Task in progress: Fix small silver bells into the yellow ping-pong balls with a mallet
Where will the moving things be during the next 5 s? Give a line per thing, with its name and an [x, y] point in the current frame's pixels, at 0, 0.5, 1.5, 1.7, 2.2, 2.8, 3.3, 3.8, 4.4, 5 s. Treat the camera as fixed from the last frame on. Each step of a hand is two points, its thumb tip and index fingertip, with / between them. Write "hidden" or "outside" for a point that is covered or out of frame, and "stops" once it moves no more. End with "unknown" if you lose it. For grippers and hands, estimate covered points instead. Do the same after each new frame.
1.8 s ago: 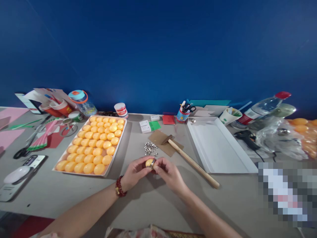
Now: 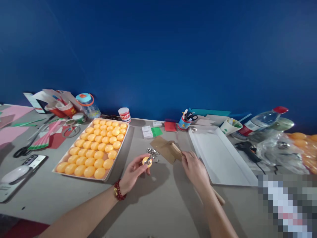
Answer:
yellow ping-pong ball with silver studs: [147, 162] [144, 163] [144, 161] [144, 161] [143, 161] [144, 161] [144, 164] [150, 173] [154, 175] [154, 176]
wooden-handled hammer: [194, 169] [177, 175] [176, 174] [177, 175] [175, 174] [188, 168] [194, 171] stops
left hand: [174, 166]/[176, 156] [171, 163]/[174, 156] [169, 161]/[173, 156] [169, 161]/[173, 155] [169, 162]/[173, 155] [171, 165]/[173, 155] [172, 168]/[176, 160] [178, 181]/[180, 169] [182, 185]/[187, 171] [182, 188]/[185, 171]
right hand: [212, 158]/[209, 156] [198, 171]/[196, 170] [196, 171]/[193, 170] [195, 171]/[192, 170] [195, 172]/[193, 170] [205, 159]/[205, 158] [208, 160]/[209, 159] [190, 170]/[186, 166] [184, 177]/[177, 172] [182, 177]/[177, 175]

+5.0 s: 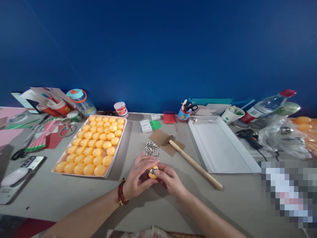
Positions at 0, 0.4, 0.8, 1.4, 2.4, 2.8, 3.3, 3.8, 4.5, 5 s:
left hand: [183, 182]/[185, 165] [184, 181]/[187, 167] [180, 180]/[184, 164] [178, 174]/[184, 167] [181, 176]/[182, 164] stops
right hand: [182, 172]/[177, 170] [183, 172]/[178, 170] [185, 171]/[178, 166] [183, 173]/[179, 169] [187, 164]/[180, 171] [185, 168]/[180, 169] [184, 170]/[180, 171] [182, 175]/[178, 173] stops

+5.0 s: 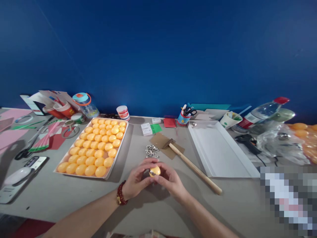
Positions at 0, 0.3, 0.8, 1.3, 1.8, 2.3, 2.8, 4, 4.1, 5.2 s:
yellow ping-pong ball with silver studs: [155, 171] [154, 172] [154, 172] [154, 171] [156, 171] [155, 169] [154, 171] [153, 170] [150, 165] [145, 161]
wooden-handled hammer: [193, 166] [193, 166] [193, 166] [193, 166] [193, 166] [193, 166] [193, 166] [193, 166] [193, 166] [178, 175]
left hand: [181, 179]/[184, 168] [180, 180]/[184, 169] [180, 179]/[184, 168] [183, 179]/[186, 167] [181, 179]/[185, 166] [179, 177]/[183, 165] [179, 176]/[182, 167] [180, 178]/[183, 165] [177, 172]/[180, 161] [176, 162]/[177, 154]
right hand: [182, 177]/[179, 172] [182, 179]/[178, 171] [183, 179]/[180, 171] [181, 176]/[181, 170] [182, 176]/[183, 171] [189, 167]/[183, 170] [183, 172]/[181, 174] [187, 171]/[180, 166] [193, 163]/[189, 155] [192, 168]/[189, 166]

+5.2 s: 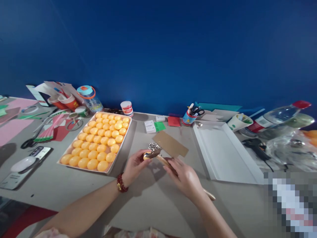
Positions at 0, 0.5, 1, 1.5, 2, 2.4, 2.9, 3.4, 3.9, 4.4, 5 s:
yellow ping-pong ball with silver studs: [147, 157] [148, 157] [148, 157] [147, 158] [147, 157] [146, 156] [147, 157] [147, 156] [148, 157] [147, 158] [144, 165]
wooden-handled hammer: [181, 174] [181, 173] [180, 174] [180, 174] [180, 173] [179, 172] [179, 172] [179, 172] [180, 172] [179, 173] [204, 174]
left hand: [179, 160]/[180, 153] [179, 161]/[180, 153] [179, 162]/[180, 154] [178, 163]/[180, 155] [178, 161]/[180, 152] [176, 160]/[179, 152] [174, 159]/[178, 151] [173, 157]/[178, 151] [172, 157]/[179, 153] [172, 156]/[179, 152] [175, 163]/[178, 159]
right hand: [196, 168]/[192, 165] [195, 167]/[192, 163] [195, 167]/[192, 164] [194, 168]/[190, 164] [195, 167]/[192, 163] [195, 167]/[192, 164] [196, 167]/[192, 163] [196, 166]/[193, 162] [196, 167]/[193, 162] [196, 166]/[192, 162] [212, 155]/[211, 151]

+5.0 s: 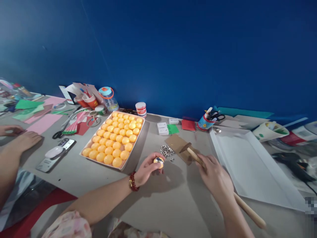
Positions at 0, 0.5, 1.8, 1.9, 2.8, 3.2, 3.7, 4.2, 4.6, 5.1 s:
yellow ping-pong ball with silver studs: [158, 163] [163, 167] [169, 177] [170, 178] [169, 176] [170, 175] [170, 175] [170, 176] [171, 176] [170, 174]
left hand: [189, 165]/[191, 161] [192, 170]/[196, 162] [198, 185]/[206, 170] [198, 186]/[206, 170] [199, 184]/[204, 169] [198, 184]/[205, 168] [197, 180]/[204, 169] [195, 181]/[205, 171] [195, 177]/[205, 170] [199, 182]/[203, 168]
right hand: [228, 162]/[226, 157] [230, 164]/[228, 159] [197, 179]/[193, 175] [197, 179]/[193, 175] [198, 179]/[193, 176] [199, 177]/[194, 175] [199, 177]/[194, 174] [200, 179]/[193, 176] [201, 177]/[193, 175] [200, 175]/[194, 174]

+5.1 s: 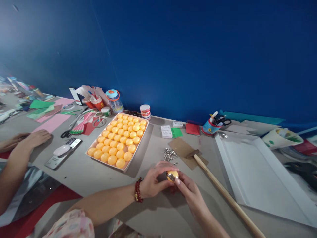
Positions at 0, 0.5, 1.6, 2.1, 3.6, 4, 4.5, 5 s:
yellow ping-pong ball with silver studs: [172, 176] [173, 175] [172, 172] [172, 171] [172, 171] [166, 162] [166, 162] [168, 165]
left hand: [202, 186]/[206, 172] [201, 184]/[205, 170] [201, 183]/[204, 170] [201, 182]/[205, 168] [200, 182]/[202, 169] [195, 172]/[197, 164] [194, 171]/[196, 162] [194, 173]/[197, 163]
right hand: [202, 179]/[197, 178] [202, 178]/[198, 177] [202, 177]/[198, 178] [205, 175]/[198, 177] [203, 177]/[197, 175] [206, 174]/[200, 174] [212, 172]/[203, 164] [210, 171]/[209, 172]

